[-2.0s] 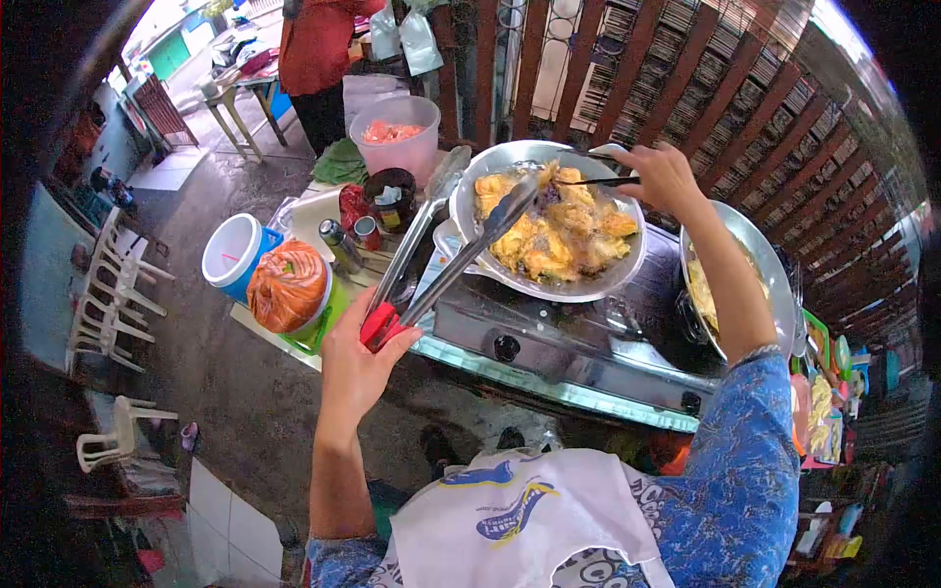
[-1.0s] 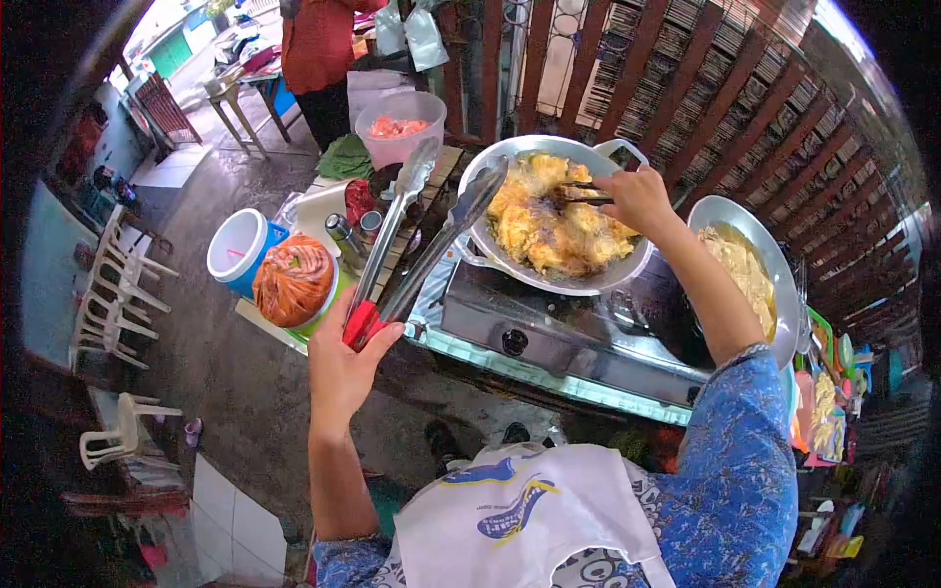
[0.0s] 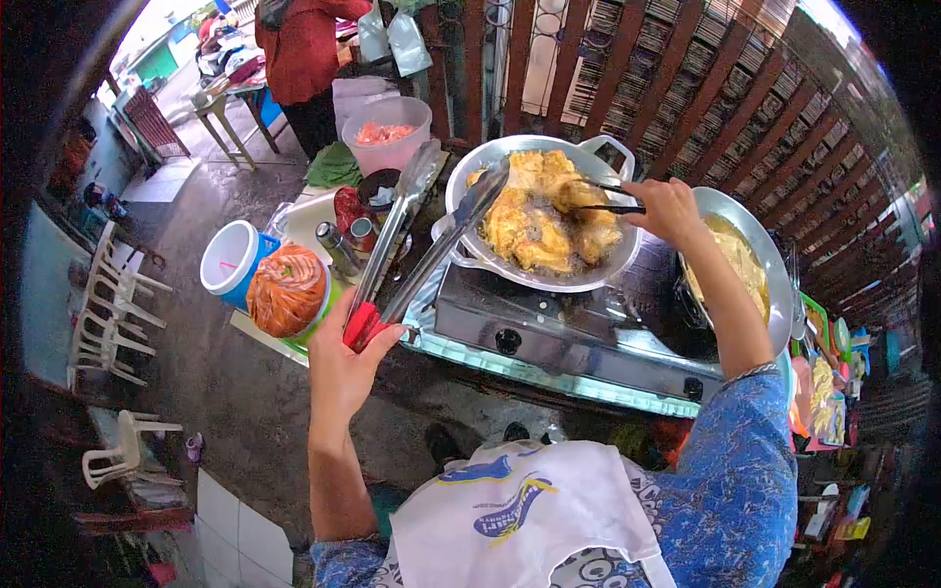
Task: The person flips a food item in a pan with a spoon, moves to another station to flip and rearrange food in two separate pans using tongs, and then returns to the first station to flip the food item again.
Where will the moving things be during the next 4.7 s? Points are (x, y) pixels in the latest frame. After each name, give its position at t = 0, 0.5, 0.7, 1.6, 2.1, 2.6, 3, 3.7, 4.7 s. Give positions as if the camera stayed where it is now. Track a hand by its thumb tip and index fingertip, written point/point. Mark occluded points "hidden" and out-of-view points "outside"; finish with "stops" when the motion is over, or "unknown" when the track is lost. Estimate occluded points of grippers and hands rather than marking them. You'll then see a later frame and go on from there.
steel tongs with red handle: (410, 247) (399, 248) (401, 249) (390, 249) (395, 251) (414, 244) (418, 242) (415, 245) (408, 250)
black tongs: (615, 200) (606, 185) (602, 188) (597, 229) (608, 192) (634, 213) (643, 243) (611, 252) (605, 170)
golden battered fritter: (582, 201) (593, 219) stops
right hand: (629, 217)/(627, 183) (622, 205)/(625, 169) (618, 191)/(633, 186) (620, 253)/(616, 217) (617, 207)/(633, 189) (649, 232)/(654, 202) (656, 261)/(661, 229) (627, 269)/(630, 243) (610, 185)/(626, 170)

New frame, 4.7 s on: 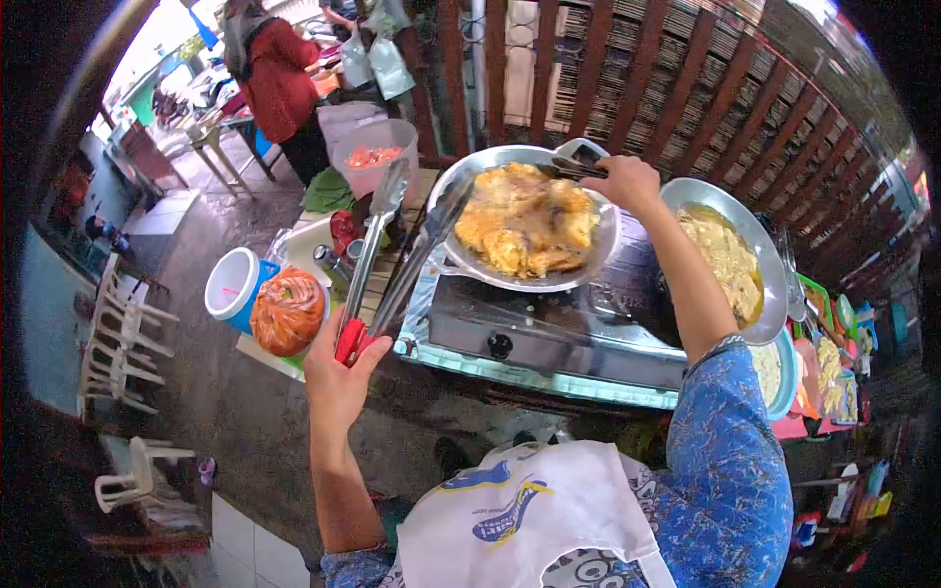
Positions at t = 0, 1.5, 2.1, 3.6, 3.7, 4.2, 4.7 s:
steel tongs with red handle: (388, 262) (813, 387) (857, 369) hidden hidden hidden hidden
black tongs: (576, 171) (832, 487) (867, 409) hidden hidden hidden hidden
left hand: (383, 337)/(348, 309) (800, 421)/(792, 412) (855, 394)/(849, 391) (818, 324)/(816, 326) (826, 322)/(823, 326) (869, 342)/(865, 335) unknown
right hand: (582, 184)/(598, 169) (843, 507)/(828, 482) (864, 435)/(860, 431) (871, 435)/(872, 432) (871, 441)/(872, 438) (885, 465)/(884, 464) unknown

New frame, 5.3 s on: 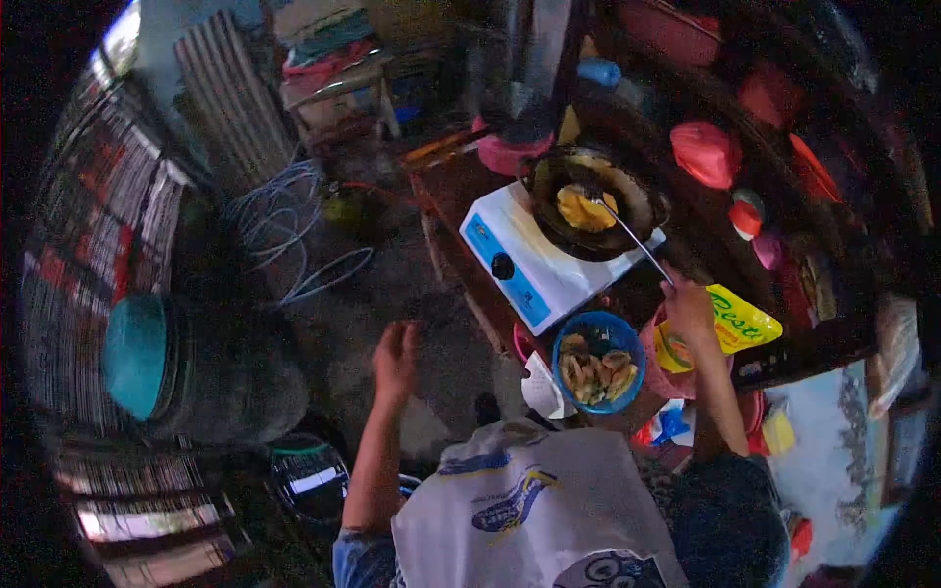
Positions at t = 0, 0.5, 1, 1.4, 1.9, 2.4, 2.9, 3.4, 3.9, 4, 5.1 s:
long metal spatula: (629, 234) (676, 225) (660, 217) (656, 212) (661, 218) (657, 219) (619, 243) (619, 234) (635, 236) (632, 240) (602, 244)
left hand: (409, 327)/(410, 323) (499, 269)/(492, 271) (509, 270)/(506, 269) (506, 266)/(503, 269) (499, 262)/(497, 270) (417, 370)/(414, 363) (357, 435)/(355, 432) (351, 409)/(349, 404) (359, 400)/(357, 396) (362, 394)/(360, 390) (360, 337)/(360, 335)
right hand: (658, 287)/(662, 265) (724, 254)/(720, 234) (711, 251)/(719, 229) (704, 248)/(710, 234) (711, 244)/(711, 232) (704, 213)/(703, 201) (646, 274)/(656, 264) (646, 306)/(655, 284) (659, 299)/(663, 293) (662, 295)/(665, 280) (623, 289)/(632, 280)

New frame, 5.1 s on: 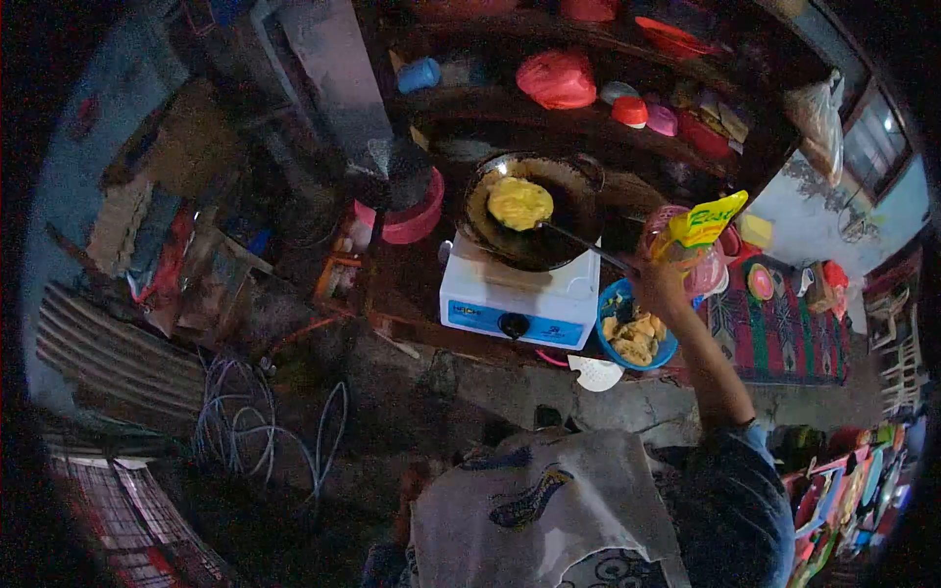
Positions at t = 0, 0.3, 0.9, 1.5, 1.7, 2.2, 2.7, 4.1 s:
long metal spatula: (579, 241) (619, 221) (598, 233) hidden hidden hidden hidden hidden
round yellow fritter: (519, 203) (550, 169) (537, 218) (537, 218) hidden hidden hidden hidden
left hand: (422, 466)/(418, 464) (418, 475)/(415, 472) (422, 458)/(420, 455) (648, 374)/(648, 379) (743, 378)/(737, 385) (819, 347)/(813, 353) (869, 383)/(870, 382) (883, 465)/(877, 472)
right hand: (632, 267)/(631, 253) (663, 270)/(654, 248) (645, 284)/(630, 253) (713, 348)/(721, 318) (765, 406)/(770, 391) (853, 446)/(846, 454) (836, 525)/(834, 527) unknown

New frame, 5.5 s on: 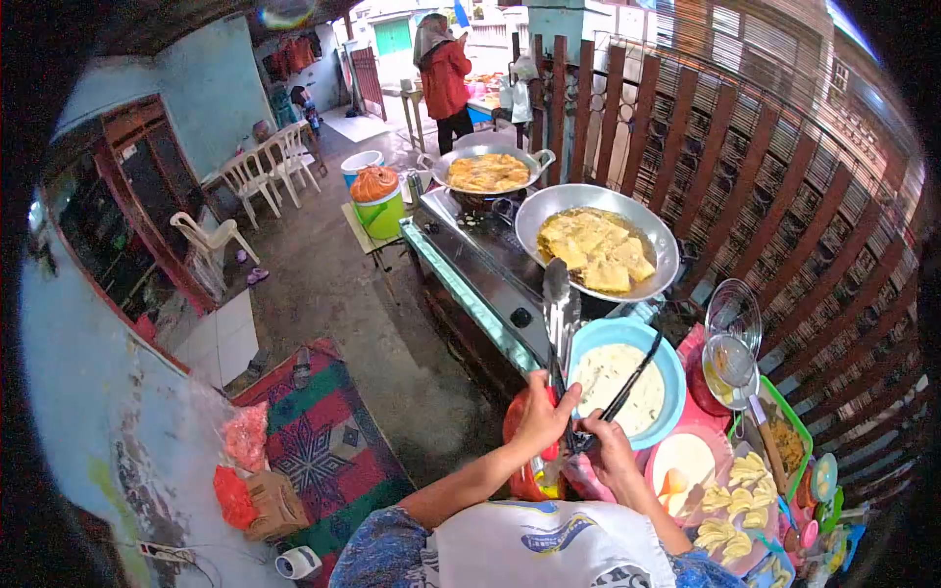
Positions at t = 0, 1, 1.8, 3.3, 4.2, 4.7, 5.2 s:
steel tongs with red handle: (559, 353) (479, 223) (521, 227) (516, 221) (540, 217) (539, 226) (564, 231)
black tongs: (600, 394) (647, 275) (626, 264) (631, 285) (638, 272) (639, 272) (660, 261)
flat battered tempeh slice: (606, 275) (606, 275) (609, 254) (579, 247) (562, 212) stops
flat battered tempeh slice: (569, 253) (569, 253) (569, 253) (564, 221) (564, 218) (564, 218) (577, 224)
left hand: (566, 379)/(553, 372) (461, 247)/(462, 226) (506, 236)/(520, 214) (509, 217)/(517, 211) (528, 211)/(528, 210) (529, 220)/(530, 221) (551, 224)/(556, 225)
right hand: (588, 415)/(586, 419) (648, 281)/(678, 277) (635, 286)/(645, 264) (652, 306)/(652, 279) (647, 298)/(658, 266) (652, 286)/(658, 273) (687, 279)/(696, 264)

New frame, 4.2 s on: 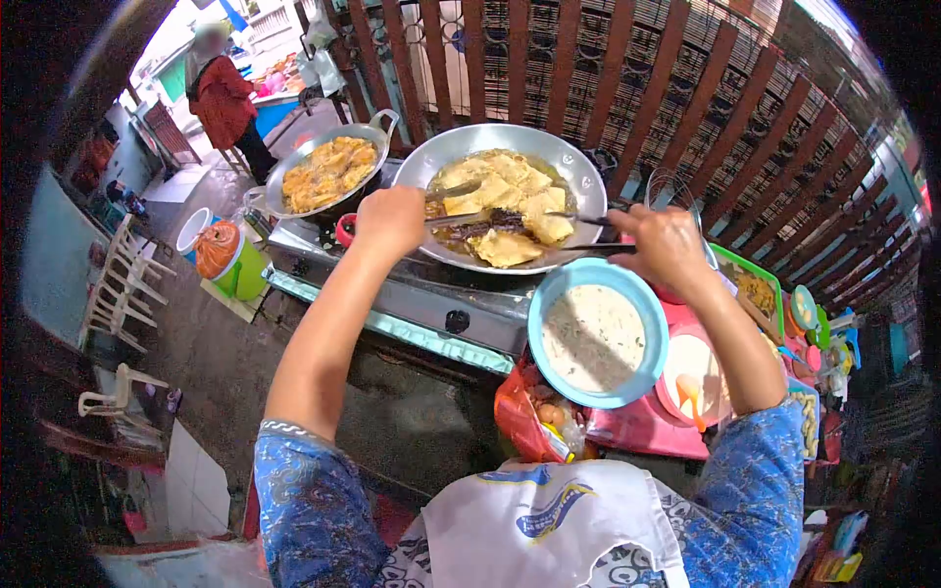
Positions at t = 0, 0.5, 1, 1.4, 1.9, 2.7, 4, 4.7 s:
steel tongs with red handle: (429, 210) (434, 222) (465, 211) (447, 208) (434, 212) (399, 220) (398, 238) (393, 230)
black tongs: (593, 234) (577, 221) (600, 199) (595, 241) (582, 220) (639, 215) (514, 190) (531, 158)
flat battered tempeh slice: (547, 220) (546, 205) (551, 203) (549, 244) (535, 253) stops
flat battered tempeh slice: (465, 198) (465, 198) (482, 198) (473, 192) (462, 193) (458, 186) (432, 182) (432, 182)
left hand: (413, 212)/(410, 209) (419, 224)/(419, 222) (446, 210)/(451, 208) (431, 207)/(436, 206) (417, 215)/(422, 209) (385, 221)/(388, 220) (381, 249)/(390, 223) (376, 233)/(382, 230)
right hand: (615, 260)/(613, 216) (599, 230)/(600, 213) (641, 211)/(642, 188) (635, 254)/(628, 220) (610, 237)/(605, 201) (668, 228)/(658, 192) (529, 203)/(523, 176) (555, 165)/(554, 142)

